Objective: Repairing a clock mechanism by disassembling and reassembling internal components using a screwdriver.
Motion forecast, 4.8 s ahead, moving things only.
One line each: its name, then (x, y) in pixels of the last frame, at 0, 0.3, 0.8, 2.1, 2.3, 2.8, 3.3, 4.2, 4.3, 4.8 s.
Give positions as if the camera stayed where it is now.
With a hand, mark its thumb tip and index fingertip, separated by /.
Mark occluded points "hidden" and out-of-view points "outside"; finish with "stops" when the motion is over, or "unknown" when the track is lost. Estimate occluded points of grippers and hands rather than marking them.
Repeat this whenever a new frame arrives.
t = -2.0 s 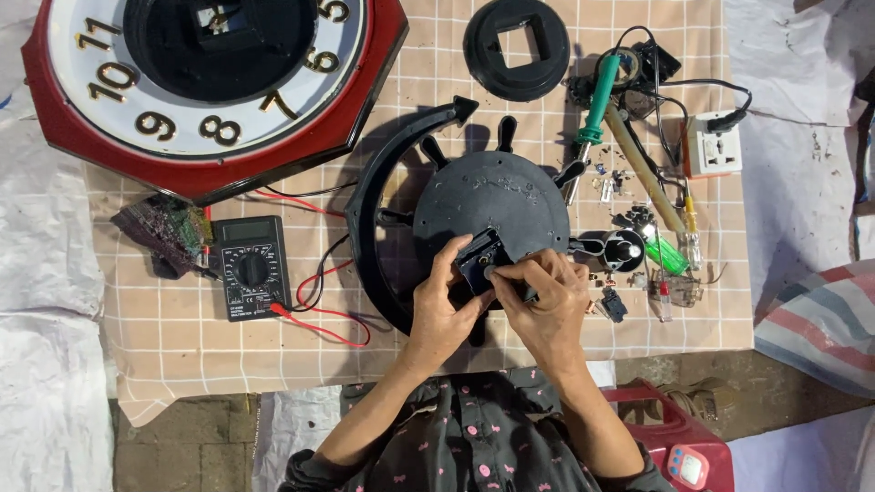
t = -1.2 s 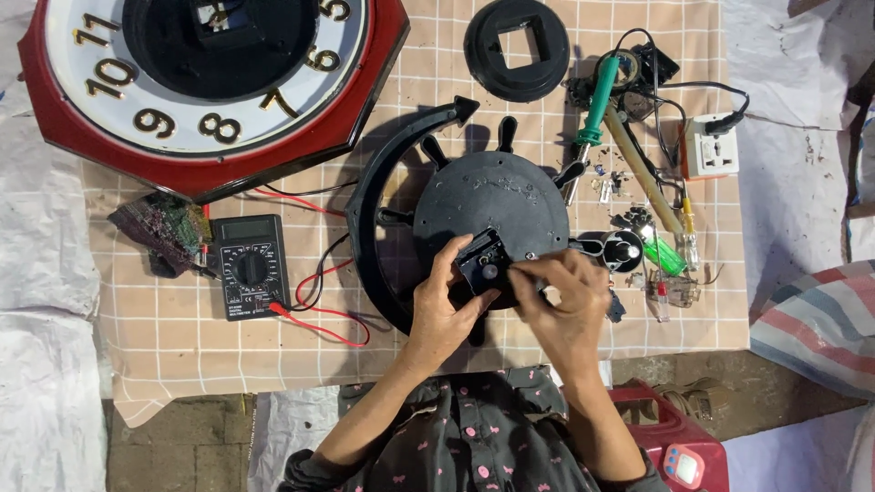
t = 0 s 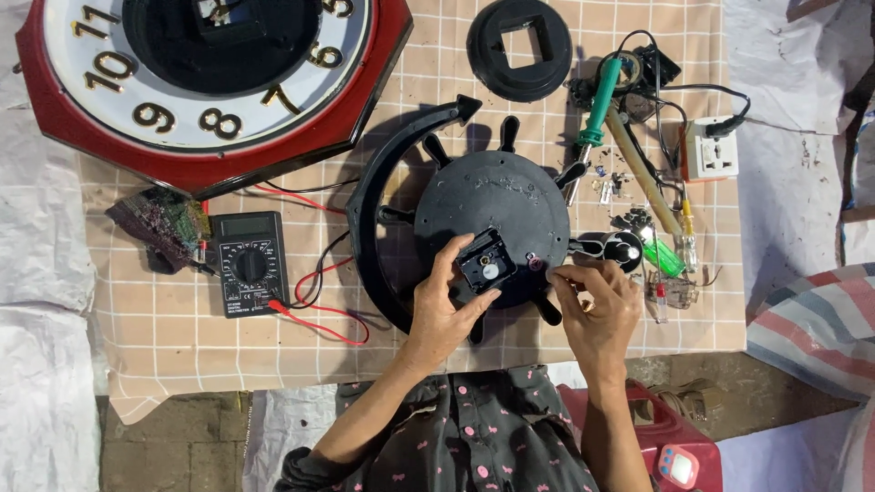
small pink gear: (536, 264) hidden hidden hidden hidden hidden (615, 314) (554, 297) (555, 297) (549, 292)
right hand: (554, 275)/(556, 276) (518, 273)/(519, 274) (500, 264)/(505, 267) (543, 270)/(544, 270) (561, 281)/(564, 274) (626, 322)/(631, 311) (610, 316)/(620, 305) (549, 305)/(557, 285) (546, 305)/(557, 287) (537, 298)/(545, 285)

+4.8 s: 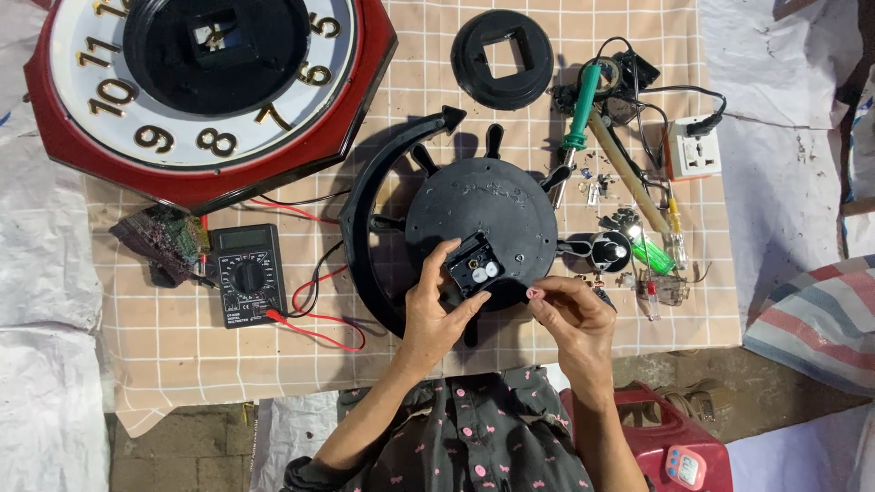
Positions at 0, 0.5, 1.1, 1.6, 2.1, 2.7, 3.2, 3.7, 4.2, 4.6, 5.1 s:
small pink gear: (535, 292) (526, 281) (500, 280) (481, 276) stops
small screwdriver with red and clear handle: (649, 287) (649, 287) (649, 287) (649, 287) (649, 287) (648, 288) (648, 289) (613, 328) (544, 328) (537, 323) (538, 314)
right hand: (523, 298)/(530, 285) (520, 287)/(527, 270) (499, 285)/(505, 273) (477, 286)/(480, 270) (502, 283)/(503, 264) (622, 265)/(627, 264) (650, 316)/(666, 313) (632, 342)/(633, 330) (565, 342)/(567, 332) (558, 337)/(558, 326) (558, 329)/(557, 315)

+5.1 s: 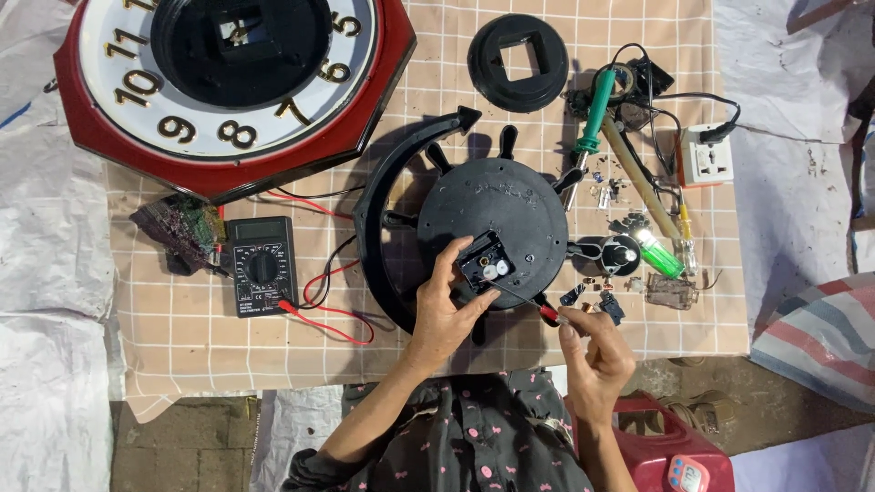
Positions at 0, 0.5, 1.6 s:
small screwdriver with red and clear handle: (548, 313) (565, 309) (562, 301)
right hand: (569, 328)/(568, 314) (586, 324)/(585, 310) (586, 314)/(584, 302)

